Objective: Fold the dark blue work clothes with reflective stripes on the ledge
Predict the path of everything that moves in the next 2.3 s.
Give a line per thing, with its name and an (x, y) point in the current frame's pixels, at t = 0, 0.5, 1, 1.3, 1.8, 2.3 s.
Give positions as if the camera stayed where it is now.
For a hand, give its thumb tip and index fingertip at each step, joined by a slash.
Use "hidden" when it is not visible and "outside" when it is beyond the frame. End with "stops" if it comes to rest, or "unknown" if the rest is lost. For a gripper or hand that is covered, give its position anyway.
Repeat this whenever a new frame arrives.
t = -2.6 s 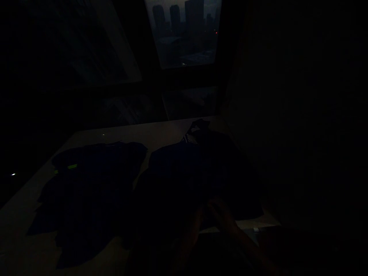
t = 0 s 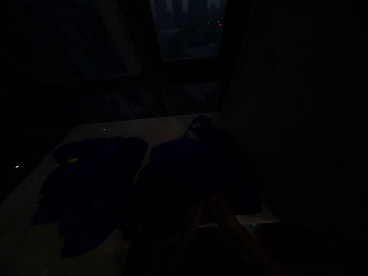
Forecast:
left hand: (202, 196)/(202, 213) (203, 200)/(207, 209) (203, 199)/(205, 203) (202, 197)/(204, 202) (201, 195)/(206, 211) (202, 195)/(204, 212)

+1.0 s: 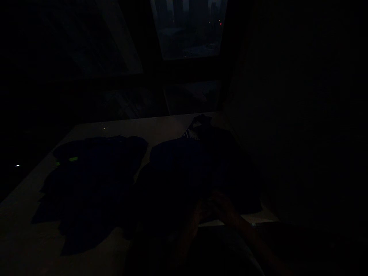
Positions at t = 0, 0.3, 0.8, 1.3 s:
left hand: (203, 198)/(205, 202) (202, 196)/(204, 201) (201, 195)/(205, 210) (201, 194)/(204, 211)

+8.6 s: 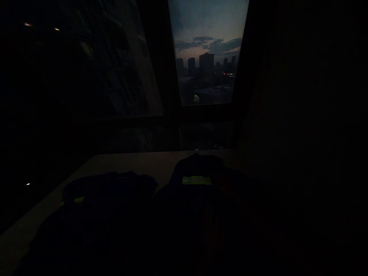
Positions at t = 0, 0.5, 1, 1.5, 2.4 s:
dark blue work jacket with reflective stripes: (207, 215) (206, 215) (204, 215) (205, 222) (205, 230)
left hand: (228, 237)/(228, 223) (229, 238)/(229, 224) (226, 230)/(225, 219) (194, 216)/(195, 207) (147, 222)/(144, 220)
right hand: (211, 182)/(212, 178) (211, 178)/(207, 175) (206, 181)/(202, 176) (243, 234)/(237, 221) (243, 241)/(243, 230)

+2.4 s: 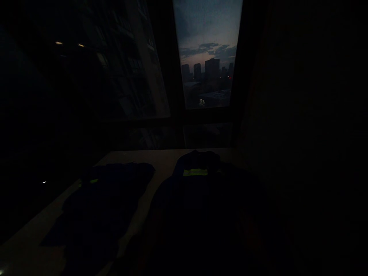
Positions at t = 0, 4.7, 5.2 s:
dark blue work jacket with reflective stripes: (203, 211) (197, 198) (196, 205)
left hand: (156, 202)/(153, 200) (153, 231)/(152, 221) unknown
right hand: (236, 222)/(237, 214) (257, 193)/(256, 188) (282, 243)/(282, 234)

